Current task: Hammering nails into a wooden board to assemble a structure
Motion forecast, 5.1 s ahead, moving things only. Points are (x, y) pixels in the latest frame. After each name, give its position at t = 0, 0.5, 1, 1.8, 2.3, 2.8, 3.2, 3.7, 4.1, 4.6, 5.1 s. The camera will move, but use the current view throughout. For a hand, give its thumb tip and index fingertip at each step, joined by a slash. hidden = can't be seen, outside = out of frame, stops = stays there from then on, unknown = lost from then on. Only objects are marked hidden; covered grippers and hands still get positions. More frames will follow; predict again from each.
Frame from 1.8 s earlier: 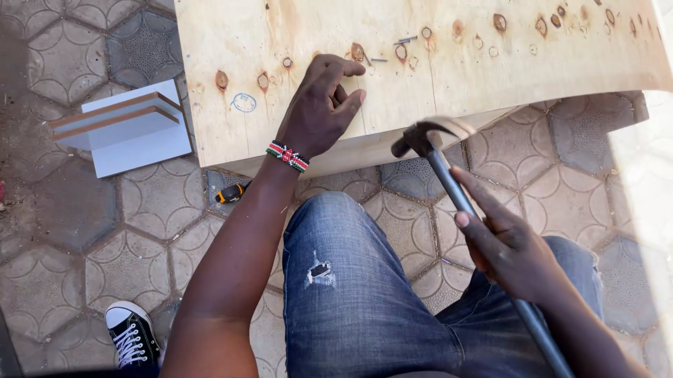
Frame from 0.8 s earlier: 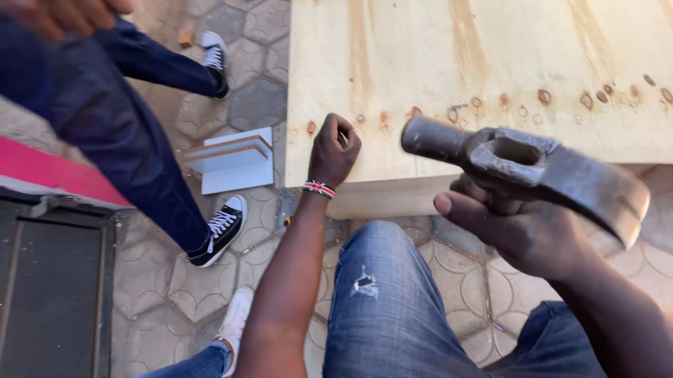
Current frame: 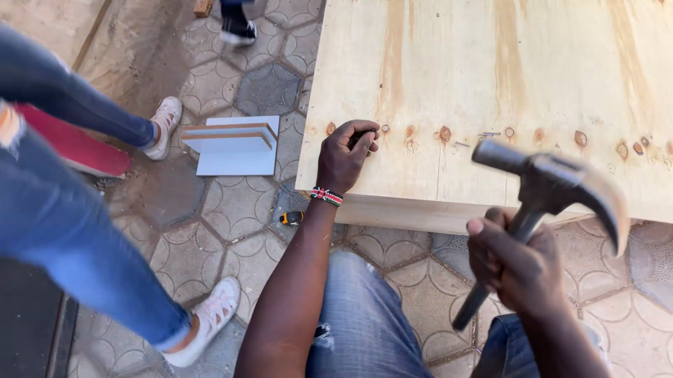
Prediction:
steel claw hammer: (526, 220) (552, 296) (470, 215) (441, 199) (485, 183) (445, 208) (426, 224) (484, 312) (501, 334) (525, 340) (623, 324)
small metal nail: (462, 144) (462, 144) (462, 144) (462, 144) (462, 144) (462, 144) (462, 144) (462, 144) (473, 158) (487, 176) (502, 195)
left hand: (369, 134)/(377, 129) (364, 183)/(367, 180) (364, 183)/(366, 183) (365, 185)/(366, 184) (343, 196)/(362, 154) (341, 194)/(353, 150) (340, 188)/(351, 149) (387, 159)/(385, 148) (458, 139)/(452, 135) (422, 163)/(428, 164) (497, 194)/(502, 196)
right hand: (472, 225)/(503, 253) (457, 301)/(458, 313) (486, 278)/(466, 265) (464, 270)/(458, 218) (482, 266)/(481, 217) (463, 269)/(459, 240) (449, 270)/(445, 232) (495, 355)/(484, 323) outside/(499, 352) outside/(521, 351) outside/(602, 334)

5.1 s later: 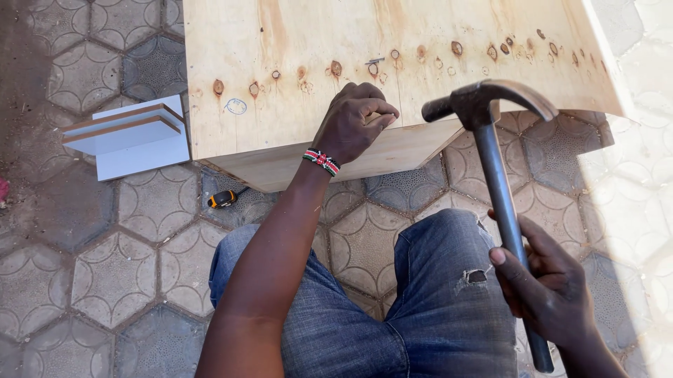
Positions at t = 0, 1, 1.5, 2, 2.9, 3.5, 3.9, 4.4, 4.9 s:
steel claw hammer: (502, 200) (484, 142) (535, 115) (509, 129) (446, 178) (485, 275) (506, 278) (564, 227) (563, 196)
small metal nail: (377, 60) (377, 60) (377, 60) (377, 60) (377, 60) (414, 79) (436, 90) (466, 106) (466, 109)
left hand: (392, 116)/(397, 117) (395, 119)/(396, 120) (392, 139)/(397, 95) (385, 135)/(397, 94) (368, 102)/(376, 72) (375, 63)/(366, 56) (453, 92)/(464, 94) (464, 109)/(464, 110) (461, 110)/(464, 111)
right hand: (495, 255)/(490, 214) (493, 204)/(502, 143) (517, 201)/(560, 141) (505, 212)/(530, 155) (458, 220)/(452, 170) (488, 321)/(492, 274) (505, 317)/(514, 270) (553, 271)/(574, 213) (555, 240)/(572, 181)

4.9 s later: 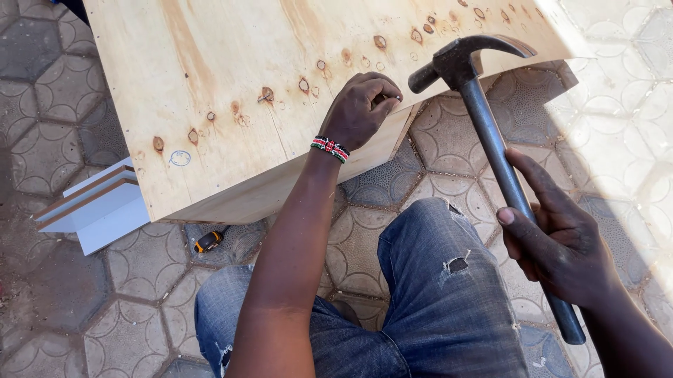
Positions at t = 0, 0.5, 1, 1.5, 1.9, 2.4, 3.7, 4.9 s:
steel claw hammer: (503, 168) (483, 159) (484, 148) (496, 134) (498, 138) (491, 146) (455, 155) (437, 225)
left hand: (395, 101)/(399, 101) (395, 102)/(393, 100) (393, 100)/(399, 99) (394, 102)/(395, 101) (391, 102)/(395, 103) (374, 111)/(399, 91) (368, 110)/(391, 81) (251, 94)/(244, 98)
right hand: (505, 214)/(509, 149) (486, 195)/(484, 138) (490, 184)/(483, 132) (504, 181)/(505, 119) (507, 184)/(507, 125) (499, 188)/(501, 133) (466, 197)/(462, 147) (447, 263)/(442, 216)

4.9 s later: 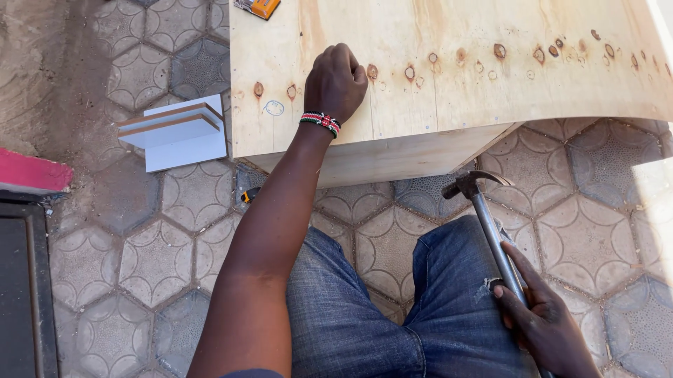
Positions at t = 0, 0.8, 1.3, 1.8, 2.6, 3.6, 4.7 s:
steel claw hammer: (497, 250) (465, 234) (363, 191) (318, 184) (329, 178) (321, 139) (343, 175)
left hand: (354, 69)/(348, 71) (224, 132)/(226, 122) (258, 146)/(264, 141) (262, 148)/(260, 142) (262, 148)/(263, 142) (264, 163)/(214, 115) (244, 168)/(222, 120)
right hand: (497, 289)/(504, 242) (477, 282)/(473, 229) (379, 233)/(367, 176) (330, 212)/(311, 165) (343, 208)/(324, 164) (346, 197)/(340, 146) (370, 207)/(350, 168)

